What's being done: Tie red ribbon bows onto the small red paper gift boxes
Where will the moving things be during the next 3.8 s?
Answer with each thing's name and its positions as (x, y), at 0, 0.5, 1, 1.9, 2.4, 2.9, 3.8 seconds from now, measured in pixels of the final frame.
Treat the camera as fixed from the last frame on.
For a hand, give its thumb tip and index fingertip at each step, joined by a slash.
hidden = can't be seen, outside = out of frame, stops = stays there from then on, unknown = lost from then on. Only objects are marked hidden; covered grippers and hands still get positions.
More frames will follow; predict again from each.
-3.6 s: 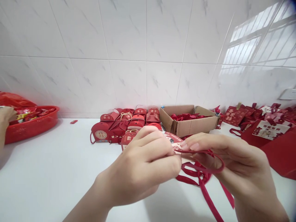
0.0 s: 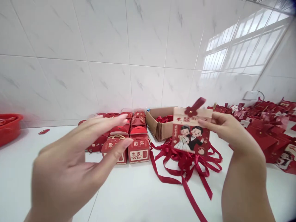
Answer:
red gift box with cartoon wedding couple: (191, 133) (202, 133) (212, 133) stops
small red double-happiness gift box: (139, 150) (139, 150) (139, 150) (146, 162) (146, 172) stops
red satin ribbon: hidden hidden hidden (171, 134) (162, 151) (162, 153) (161, 155)

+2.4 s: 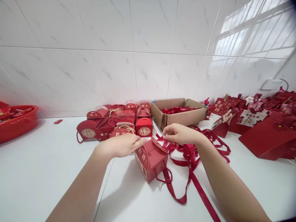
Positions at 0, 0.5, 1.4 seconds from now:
left hand: (148, 143)/(137, 151) (142, 157)/(143, 150) (144, 148)/(156, 143)

